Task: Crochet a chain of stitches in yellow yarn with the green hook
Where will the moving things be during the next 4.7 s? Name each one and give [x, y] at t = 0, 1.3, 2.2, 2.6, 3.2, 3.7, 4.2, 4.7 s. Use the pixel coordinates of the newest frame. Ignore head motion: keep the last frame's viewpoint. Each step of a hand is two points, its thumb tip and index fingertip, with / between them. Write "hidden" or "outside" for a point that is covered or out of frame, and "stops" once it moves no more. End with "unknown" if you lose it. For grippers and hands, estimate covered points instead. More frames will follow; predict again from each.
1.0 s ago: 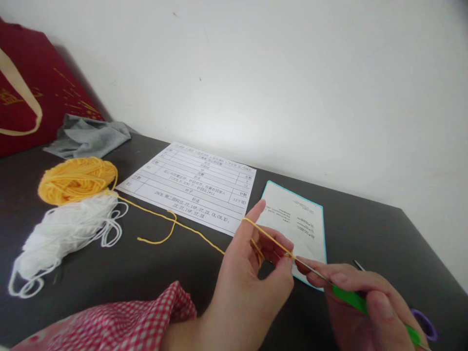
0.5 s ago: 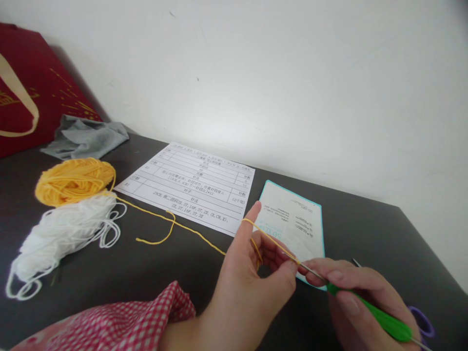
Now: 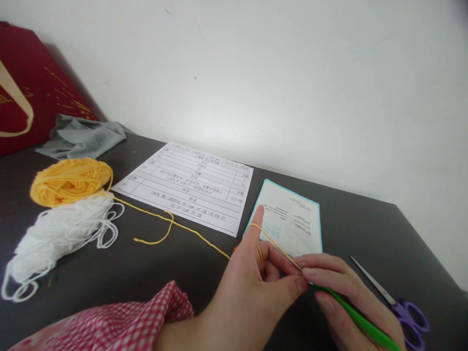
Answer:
green crochet hook: [347, 307] [396, 303] [381, 308] [402, 300] [367, 310] [345, 310] [338, 310] [344, 315]
yellow yarn strand with crochet chain: [298, 270] [343, 297] [344, 325] [365, 303] [320, 276] [310, 270] [302, 262] [295, 253]
left hand: [324, 277]/[255, 210] [268, 204]/[273, 221] [328, 266]/[356, 249] unknown
right hand: [314, 292]/[300, 280] [348, 296]/[351, 300] [348, 324]/[346, 325] [355, 289]/[360, 293] [324, 284]/[333, 287] [313, 286]/[309, 276] [317, 292]/[305, 273] [323, 311]/[310, 276]

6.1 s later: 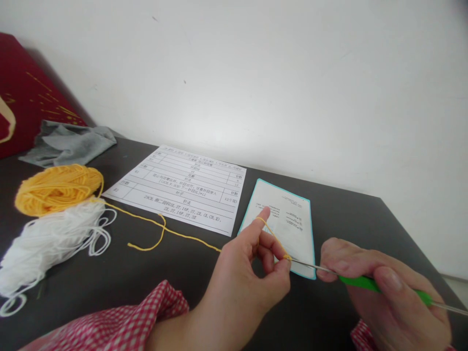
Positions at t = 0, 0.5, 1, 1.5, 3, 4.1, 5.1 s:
green crochet hook: [371, 285] [359, 304] [345, 311] [313, 301] [329, 285] [342, 289] [350, 307]
yellow yarn strand with crochet chain: [287, 256] [281, 254] [277, 253] [266, 243] [271, 240] [289, 264] [295, 266]
left hand: [291, 260]/[270, 209] [284, 261]/[272, 211] [273, 262]/[272, 211] [256, 250]/[266, 211] [263, 249]/[268, 202] [286, 270]/[280, 214] [312, 277]/[285, 225]
right hand: [385, 275]/[340, 276] [355, 305]/[323, 289] [336, 309]/[308, 296] [299, 294]/[278, 287] [335, 278]/[307, 272] [294, 267]/[299, 274] [301, 274]/[311, 285]

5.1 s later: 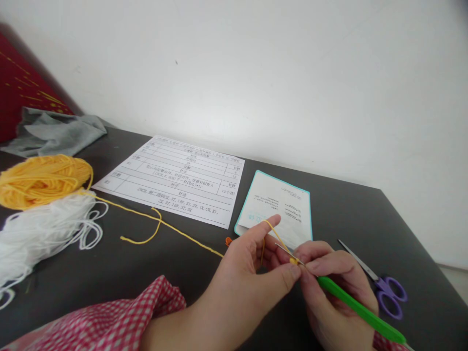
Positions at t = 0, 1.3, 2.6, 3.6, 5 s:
green crochet hook: [351, 302] [349, 277] [332, 299] [318, 306] [325, 301]
yellow yarn strand with crochet chain: [293, 259] [282, 249] [275, 246] [262, 233] [262, 233]
left hand: [311, 271]/[283, 217] [285, 254]/[268, 201] [276, 255]/[264, 198] [254, 236]/[255, 191] [258, 241]/[254, 200]
right hand: [300, 268]/[310, 279] [373, 266]/[327, 271] [338, 317]/[304, 285] [293, 295]/[272, 275] [296, 282]/[275, 276]

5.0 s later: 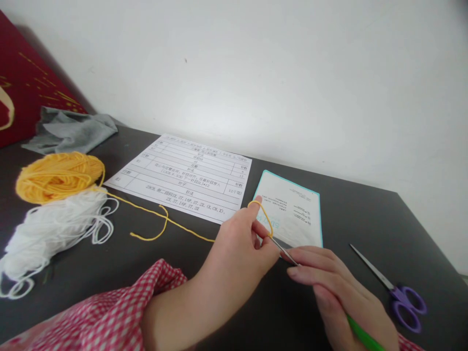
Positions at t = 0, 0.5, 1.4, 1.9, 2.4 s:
green crochet hook: [340, 310] [344, 302] [347, 290] [354, 310] [363, 305]
yellow yarn strand with crochet chain: [271, 235] [271, 235] [280, 241] [293, 263] [297, 264]
left hand: [267, 242]/[262, 200] [265, 243]/[262, 201] [281, 248]/[267, 201] [293, 268]/[273, 207] [295, 270]/[275, 211]
right hand: [307, 287]/[285, 280] [315, 278]/[290, 276] [343, 280]/[308, 274] [295, 272]/[298, 276] [298, 263]/[306, 272]

